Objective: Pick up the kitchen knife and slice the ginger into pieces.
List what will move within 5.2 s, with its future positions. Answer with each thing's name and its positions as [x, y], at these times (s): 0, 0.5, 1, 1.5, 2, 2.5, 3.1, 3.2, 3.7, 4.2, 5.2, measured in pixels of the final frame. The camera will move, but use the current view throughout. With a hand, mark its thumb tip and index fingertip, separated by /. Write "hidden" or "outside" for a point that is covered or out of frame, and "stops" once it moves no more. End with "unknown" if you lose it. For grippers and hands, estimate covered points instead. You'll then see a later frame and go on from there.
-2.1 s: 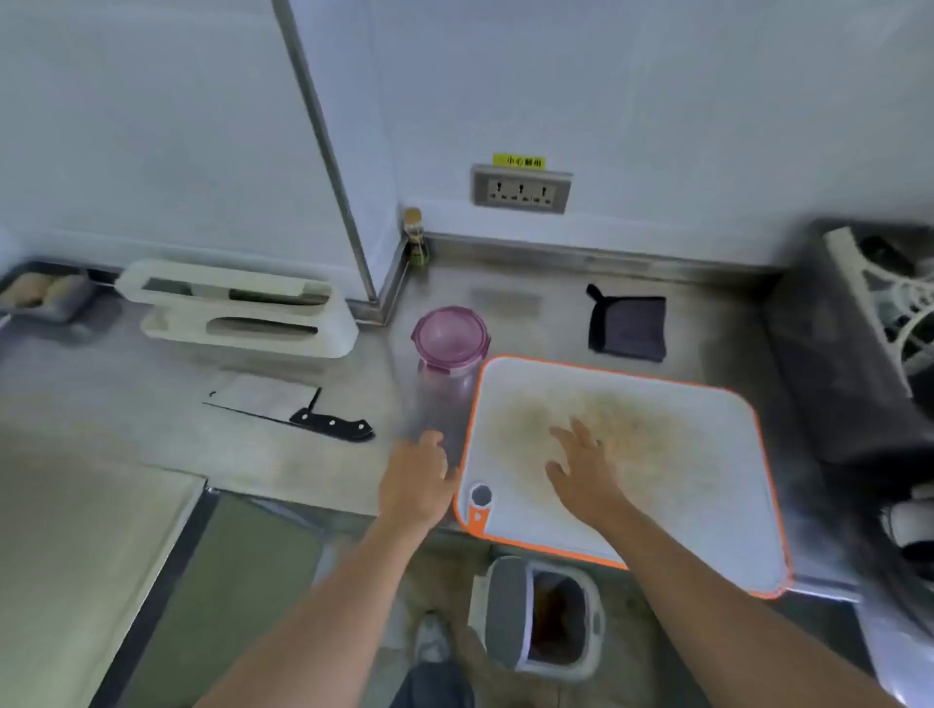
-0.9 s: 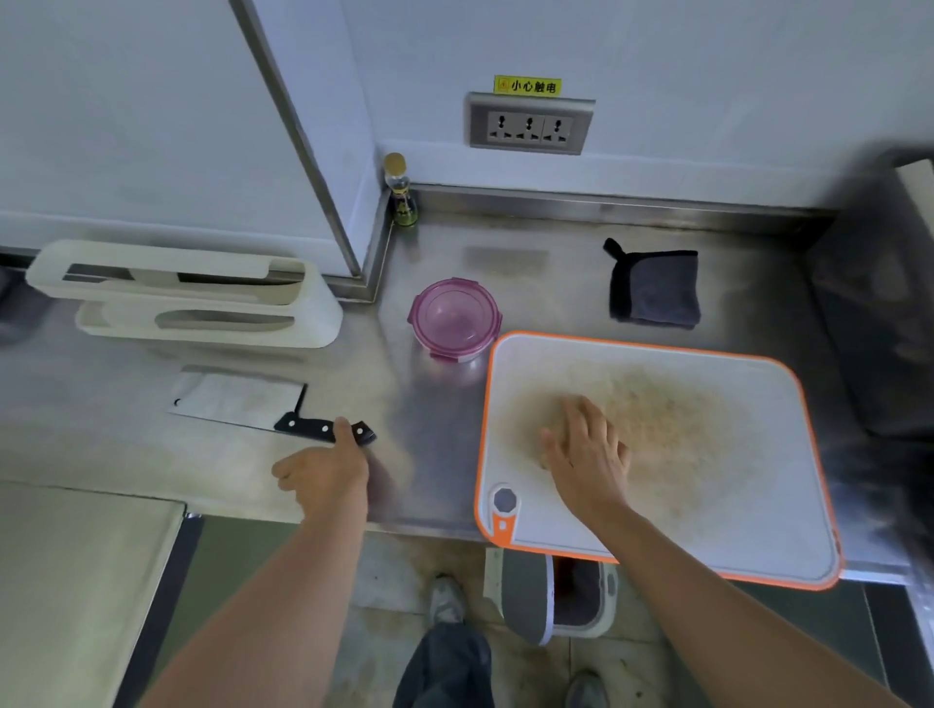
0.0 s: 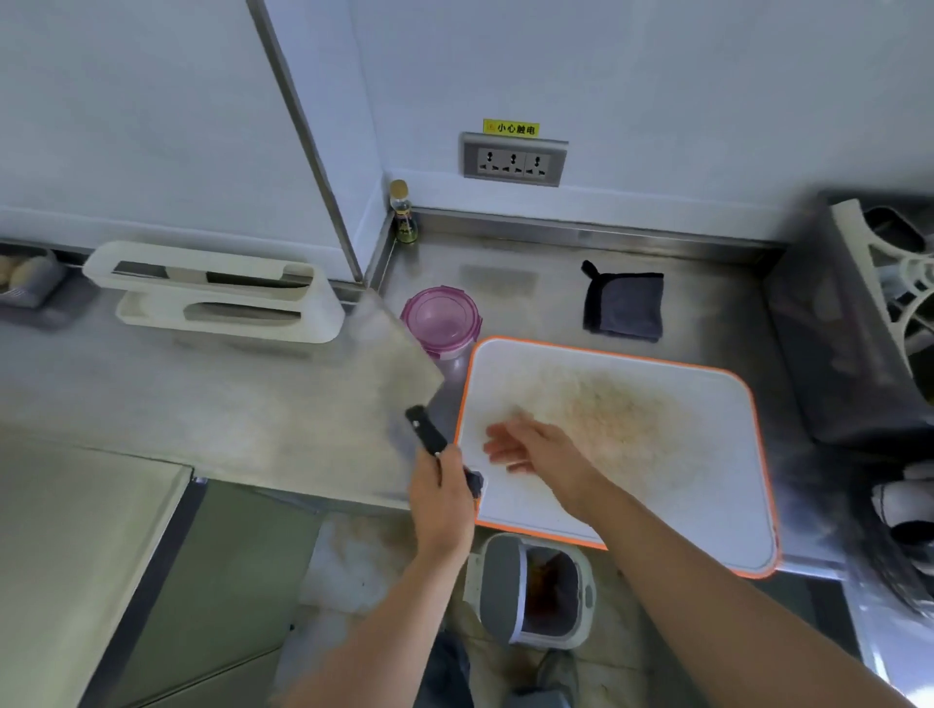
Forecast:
steel cleaver with black handle: [410, 382] [645, 414] [613, 442] [597, 428] [593, 444] [573, 428] [592, 447] [590, 448] [588, 455] [577, 446] [583, 459]
ginger root: [515, 422] [515, 422] [540, 445] [556, 448] [556, 450] [553, 448] [552, 464] stops
left hand: [448, 448]/[456, 468] [525, 437]/[518, 446] [551, 452]/[528, 433] [572, 452]/[551, 444] [553, 454]/[551, 440] [556, 454]/[545, 428] [557, 465]/[544, 460] [556, 465]/[544, 463] stops
right hand: [509, 420]/[489, 434] [641, 437]/[650, 440] [616, 469]/[613, 447] [610, 457]/[609, 456] [620, 477]/[616, 473] [594, 460]/[591, 453] [612, 475]/[608, 471] [610, 478]/[608, 475] [616, 487]/[605, 470] [602, 478]/[594, 461] [606, 489]/[603, 482]

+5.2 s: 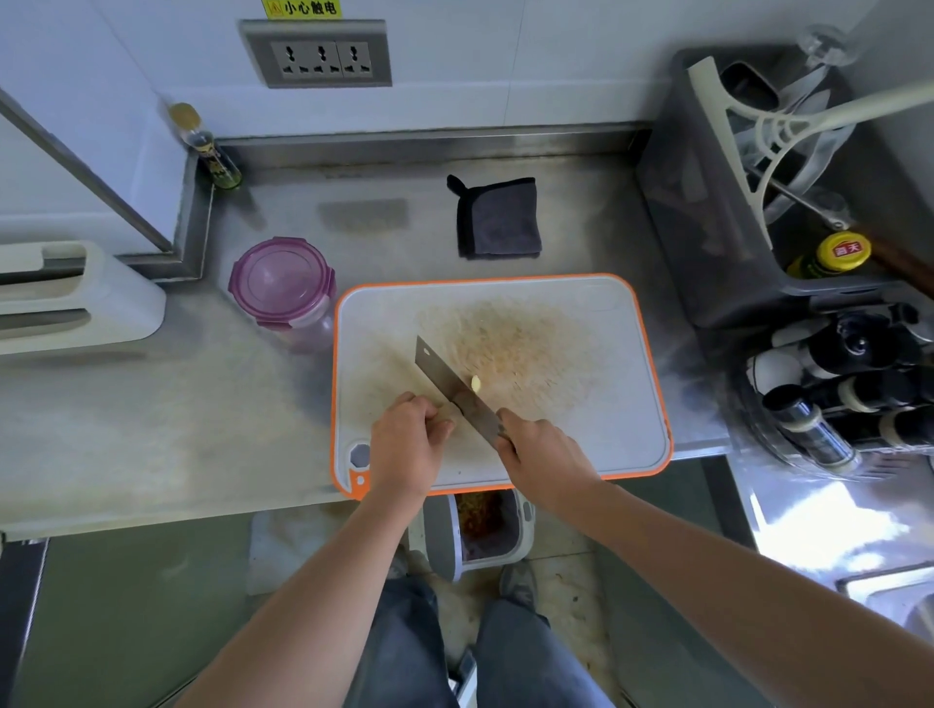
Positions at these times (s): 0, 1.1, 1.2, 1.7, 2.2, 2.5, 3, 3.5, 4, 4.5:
steel cleaver with black handle: [471, 406] [474, 401] [474, 400] [472, 407] [478, 415] [460, 405] [483, 392] [528, 390] [530, 397] [500, 399]
ginger root: [442, 418] [440, 422] [439, 421] [435, 427] [437, 429] [437, 429] [439, 429] [438, 427] [350, 448] [308, 472]
left hand: [446, 415]/[435, 422] [436, 414]/[420, 405] [445, 411]/[429, 397] [453, 417]/[418, 422] [452, 420]/[420, 423] [447, 421]/[420, 426] [447, 427]/[416, 411] [451, 425]/[421, 410] [345, 431]/[368, 455] [306, 456]/[323, 467]
right hand: [499, 431]/[498, 423] [492, 422]/[496, 416] [496, 422]/[500, 421] [497, 427]/[500, 429] [504, 434]/[504, 433] [485, 432]/[489, 428] [506, 413]/[507, 419] [544, 427]/[545, 425] [534, 436]/[536, 428] [498, 436]/[503, 419]

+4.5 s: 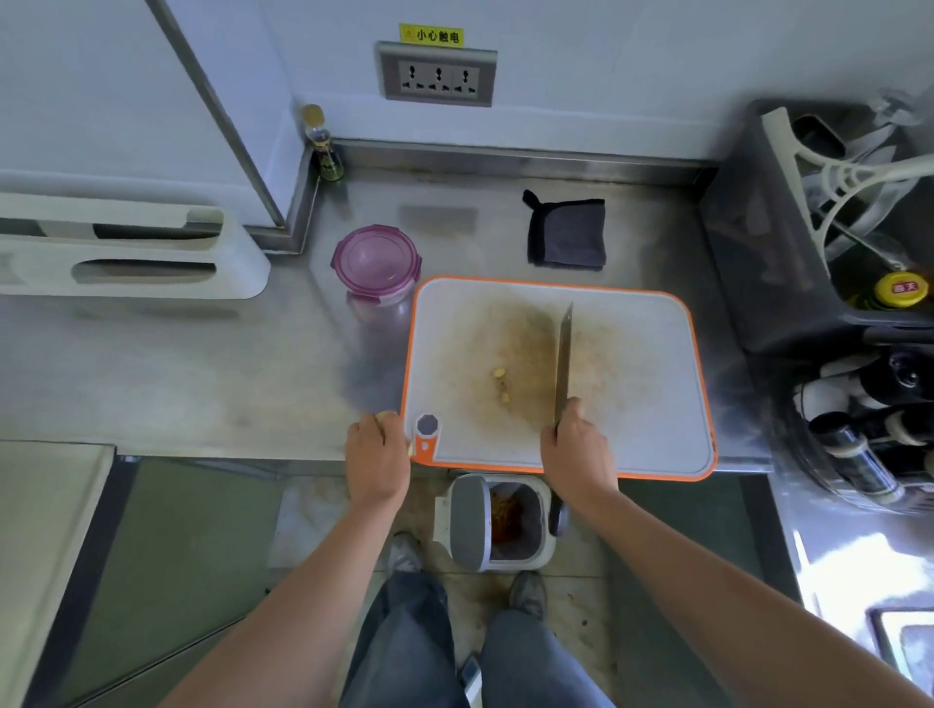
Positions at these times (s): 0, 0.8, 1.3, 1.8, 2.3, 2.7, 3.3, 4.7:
steel cleaver with black handle: [562, 388] [410, 374] [409, 376] [529, 372] [596, 371] [571, 365] [584, 355] [560, 359]
ginger root: [384, 429] [360, 441] [358, 440] [407, 404] [543, 390] stops
small ginger trimmings: [502, 384] [394, 379] [373, 378] stops
left hand: [386, 414]/[395, 428] [347, 417]/[364, 439] [348, 408]/[359, 428] [418, 406]/[418, 401] [551, 398]/[542, 385] [550, 396]/[543, 379] [559, 389]/[550, 389] [555, 386]/[555, 389]
right hand: [558, 420]/[562, 408] [406, 413]/[411, 417] [422, 409]/[426, 413] [528, 393]/[528, 381] [603, 398]/[610, 398] [585, 402]/[591, 399] [598, 381]/[600, 375] [584, 387]/[579, 377]

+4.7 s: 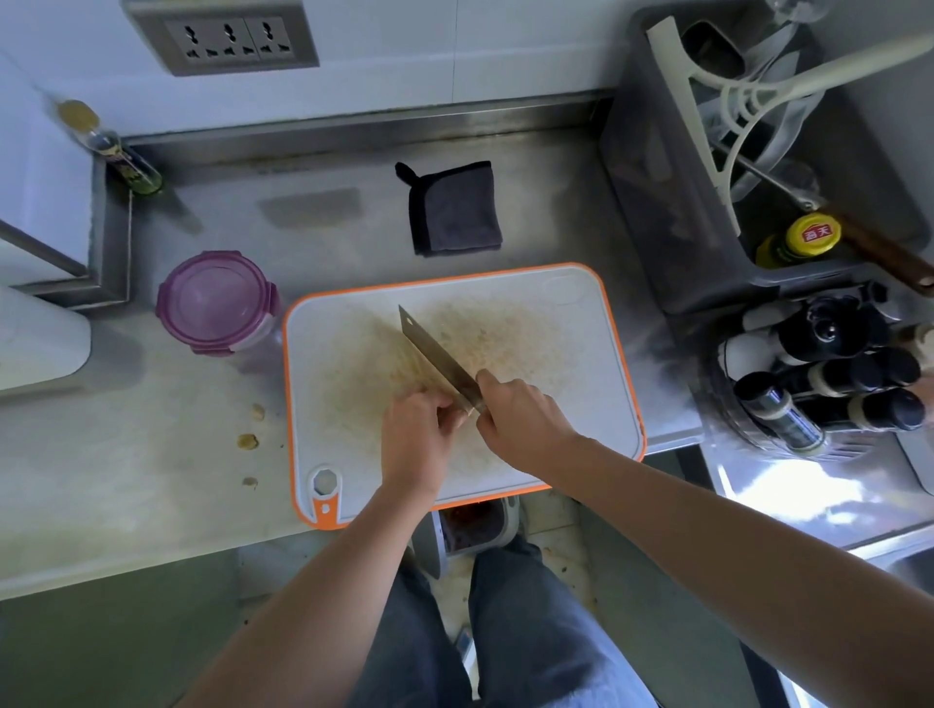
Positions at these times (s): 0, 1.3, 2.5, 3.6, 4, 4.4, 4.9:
steel cleaver with black handle: [460, 377] [458, 379] [471, 385] [471, 394] [458, 379] [462, 388] [471, 359]
right hand: [491, 405]/[485, 392] [493, 410]/[486, 397] [499, 408]/[500, 397] [506, 424]/[503, 414] [483, 409]/[481, 390] [495, 418]/[489, 397] [494, 385]/[499, 380]

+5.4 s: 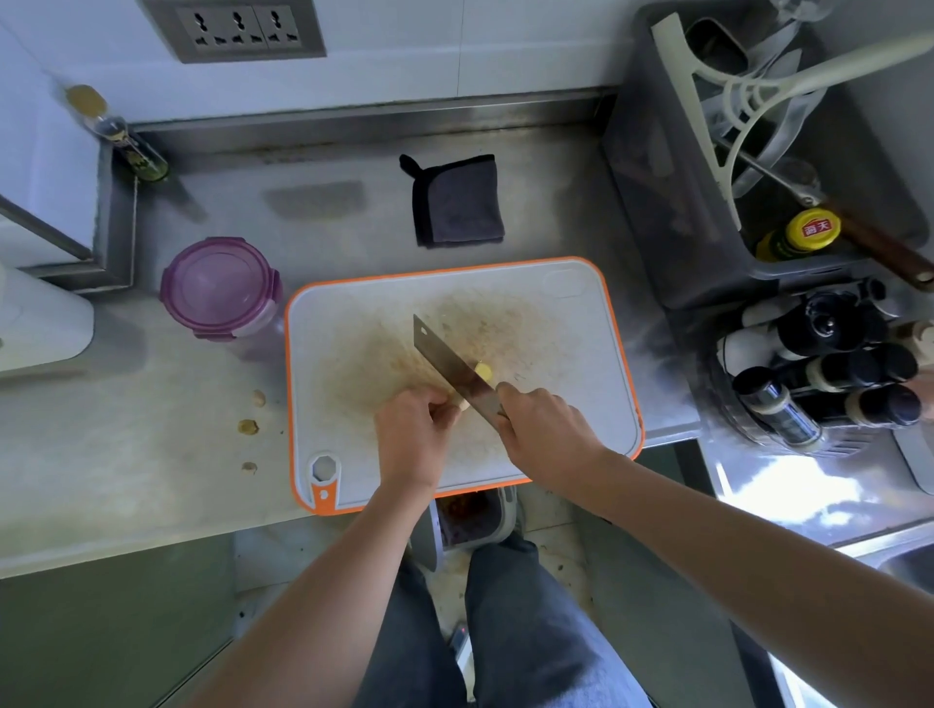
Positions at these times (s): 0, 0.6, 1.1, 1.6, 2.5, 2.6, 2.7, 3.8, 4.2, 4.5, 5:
steel cleaver with black handle: [471, 384] [462, 378] [464, 380] [464, 385] [467, 377] [470, 381] [470, 382] [447, 367] [476, 399] [446, 368] [452, 369]
left hand: [459, 400]/[455, 402] [455, 402]/[455, 409] [455, 401]/[456, 405] [455, 401]/[454, 406] [457, 402]/[450, 408] [458, 400]/[450, 408] [457, 400]/[448, 410] [456, 399]/[447, 419] [456, 399]/[448, 422] [454, 400]/[447, 419] [453, 409]/[439, 414]
right hand: [502, 409]/[501, 398] [493, 405]/[488, 388] [496, 414]/[494, 404] [499, 420]/[495, 409] [490, 397]/[495, 389] [493, 401]/[499, 391] [494, 404]/[498, 393] [477, 395]/[477, 381] [507, 431]/[509, 429] [478, 396]/[477, 388] [474, 397]/[482, 388]

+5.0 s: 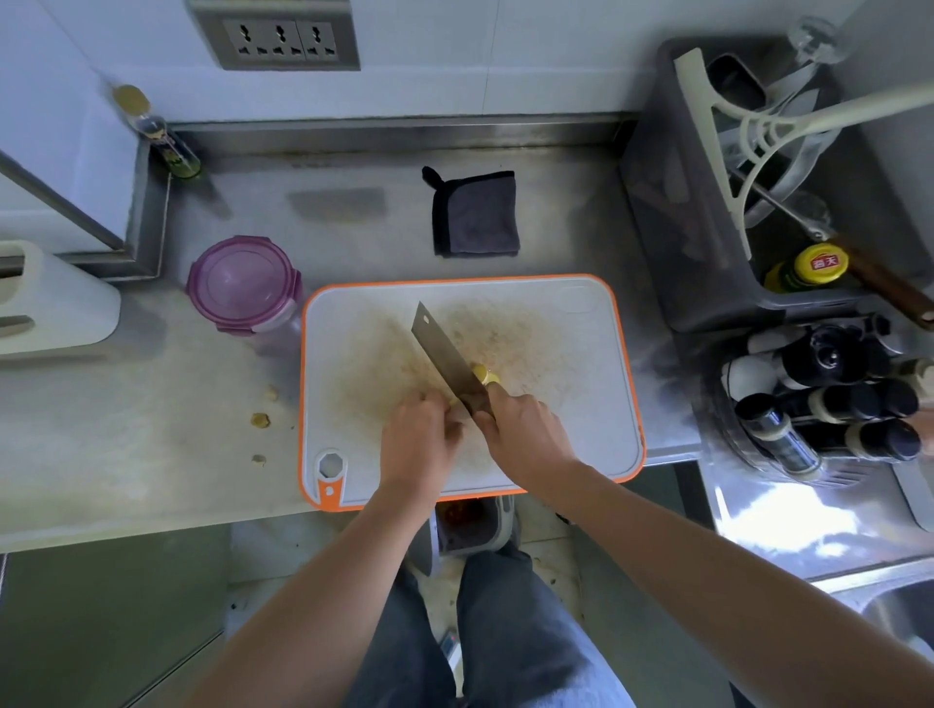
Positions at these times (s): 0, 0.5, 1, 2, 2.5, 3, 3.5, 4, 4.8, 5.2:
steel cleaver with black handle: [461, 377] [463, 387] [459, 384] [447, 377] [463, 375] [456, 391] [468, 391] stops
left hand: [460, 415]/[445, 420] [431, 413]/[440, 409] [430, 413]/[438, 402] [429, 421]/[441, 411] [433, 419]/[441, 415] [442, 423]/[440, 427] [458, 419]/[450, 433] [454, 414]/[442, 420] [467, 416]/[446, 425] [457, 408]/[447, 416]
right hand: [481, 405]/[489, 397] [492, 416]/[495, 408] [489, 413]/[490, 405] [484, 407]/[476, 394] [486, 404]/[495, 409] [493, 427]/[487, 414] [496, 421]/[499, 417] [492, 427]/[490, 417] stops

